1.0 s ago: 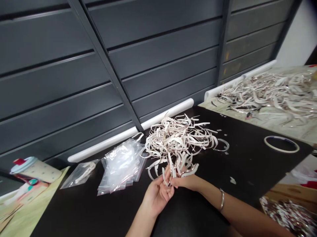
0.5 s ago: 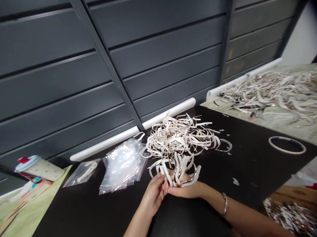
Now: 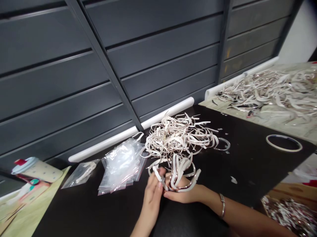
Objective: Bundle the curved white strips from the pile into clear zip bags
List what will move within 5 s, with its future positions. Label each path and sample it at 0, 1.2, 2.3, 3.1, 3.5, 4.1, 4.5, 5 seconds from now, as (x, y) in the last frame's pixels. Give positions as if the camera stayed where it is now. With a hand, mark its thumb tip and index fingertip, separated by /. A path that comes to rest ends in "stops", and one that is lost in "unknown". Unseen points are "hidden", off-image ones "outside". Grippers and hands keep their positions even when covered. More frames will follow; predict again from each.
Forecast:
bundle of curved white strips: (178, 176) (175, 177) (156, 153) (156, 152) (157, 163) (163, 154) (153, 170) (159, 170)
clear zip bag: hidden (121, 168) (132, 172) (135, 165) (140, 180) (142, 173) (134, 178) (139, 173)
left hand: (160, 181)/(163, 171) (125, 170)/(124, 170) (128, 163)/(126, 165) (134, 168)/(136, 177) (133, 174)/(129, 161) (129, 169)/(134, 170) (131, 172)/(136, 170) (143, 177)/(148, 166)
right hand: (164, 196)/(167, 196) (162, 197)/(159, 194) (133, 167)/(135, 160) (136, 174)/(143, 170) (137, 176)/(138, 178) (141, 160)/(145, 162) (131, 179)/(134, 182) (136, 181)/(134, 182)

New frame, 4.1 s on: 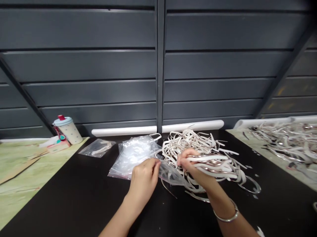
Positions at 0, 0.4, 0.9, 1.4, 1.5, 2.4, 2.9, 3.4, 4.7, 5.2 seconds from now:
bundle of curved white strips: (211, 165) (193, 175) (182, 178) (173, 178) (172, 178) (157, 177) (155, 168) (164, 189) (137, 180) (112, 170)
clear zip bag: (169, 172) (165, 174) (162, 171) (162, 180) (163, 178) (156, 167) (153, 165) (164, 197) (137, 173) (111, 166)
left hand: (158, 163)/(161, 165) (162, 167)/(165, 167) (171, 177)/(176, 168) (165, 167)/(166, 171) (163, 164)/(164, 170) (154, 150)/(150, 156) (146, 161)/(145, 165) (153, 190)/(152, 194) (132, 160)/(133, 164) unknown
right hand: (183, 160)/(184, 164) (171, 174)/(169, 178) (160, 177)/(156, 177) (166, 180)/(166, 185) (170, 184)/(171, 189) (176, 166)/(172, 158) (175, 168)/(173, 171) (184, 192)/(182, 188) unknown

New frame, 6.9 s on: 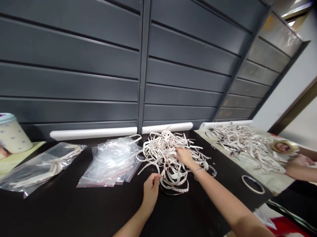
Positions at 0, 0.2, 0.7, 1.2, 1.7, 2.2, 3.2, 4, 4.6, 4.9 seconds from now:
bundle of curved white strips: hidden hidden (167, 183) (165, 189) (165, 189) (171, 188) (166, 193) (165, 193) (164, 197) (165, 194)
left hand: (159, 176)/(162, 179) (158, 176)/(161, 179) (163, 177)/(168, 183) (163, 176)/(164, 182) (163, 176)/(167, 181) (167, 179)/(168, 179) (163, 177)/(166, 181) stops
right hand: (174, 155)/(177, 152) (175, 152)/(178, 153) (174, 190)/(170, 187) (178, 152)/(175, 150) (185, 153)/(183, 151) (181, 188)/(180, 182) (173, 158)/(171, 155) (179, 169)/(178, 170) (156, 141)/(159, 143) (177, 135)/(177, 137)

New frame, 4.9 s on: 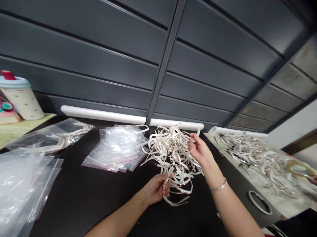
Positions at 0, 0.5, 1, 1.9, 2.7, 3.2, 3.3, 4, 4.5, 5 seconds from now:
bundle of curved white strips: (168, 191) (170, 185) (172, 185) (170, 187) (171, 187) (170, 186) (170, 187) (173, 189) (171, 187) (184, 188)
left hand: (170, 174)/(172, 177) (167, 171)/(170, 174) (173, 181)/(175, 181) (171, 175)/(172, 182) (170, 174)/(171, 180) (170, 173)/(171, 180) (170, 173)/(171, 180) (171, 174)/(173, 181) (170, 169)/(172, 174) (183, 168)/(187, 172)
right hand: (193, 134)/(191, 136) (197, 166)/(194, 165) (172, 195)/(175, 200) (170, 133)/(171, 128) (183, 138)/(182, 136) (178, 133)/(177, 135) (175, 134)/(176, 136) (193, 158)/(194, 156) (198, 174)/(199, 173) (204, 191)/(201, 190)

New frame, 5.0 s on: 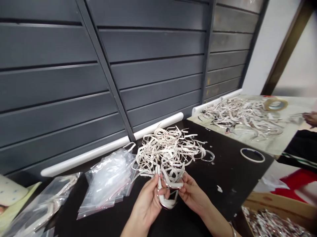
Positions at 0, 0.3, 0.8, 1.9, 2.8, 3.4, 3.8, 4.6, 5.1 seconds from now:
bundle of curved white strips: (165, 192) (162, 191) (129, 184) (121, 174) (102, 176) (104, 178) (112, 180) (126, 188) (141, 162)
left hand: (159, 173)/(163, 175) (156, 174)/(164, 176) (127, 174)/(130, 179) (127, 174)/(131, 174) (96, 177)/(105, 173) (100, 178)/(109, 172) (112, 177)/(119, 171) (125, 173)/(128, 173) (119, 173)/(123, 172)
right hand: (183, 184)/(184, 183) (181, 195)/(183, 194) (171, 181)/(170, 179) (146, 191)/(133, 190) (127, 176)/(131, 169) (119, 182)/(123, 176) (119, 199)/(114, 188) (125, 217)/(127, 226) (137, 178)/(142, 188)

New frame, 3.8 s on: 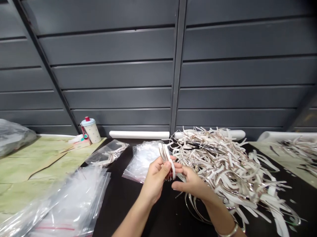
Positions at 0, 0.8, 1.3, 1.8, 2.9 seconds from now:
bundle of curved white strips: (167, 162) (177, 176) (206, 163) (213, 161) (209, 160)
clear zip bag: hidden hidden (151, 163) (149, 165) (189, 181)
stack of clear zip bags: (71, 203) (71, 203) (71, 203) (71, 203) (65, 213)
left hand: (173, 161)/(175, 159) (178, 163)/(178, 164) (164, 159)/(165, 159) (152, 166)/(150, 168) (130, 184)/(116, 165)
right hand: (171, 182)/(165, 169) (179, 203)/(175, 210) (203, 176)/(201, 188) (207, 173)/(206, 183) (190, 166)/(192, 164)

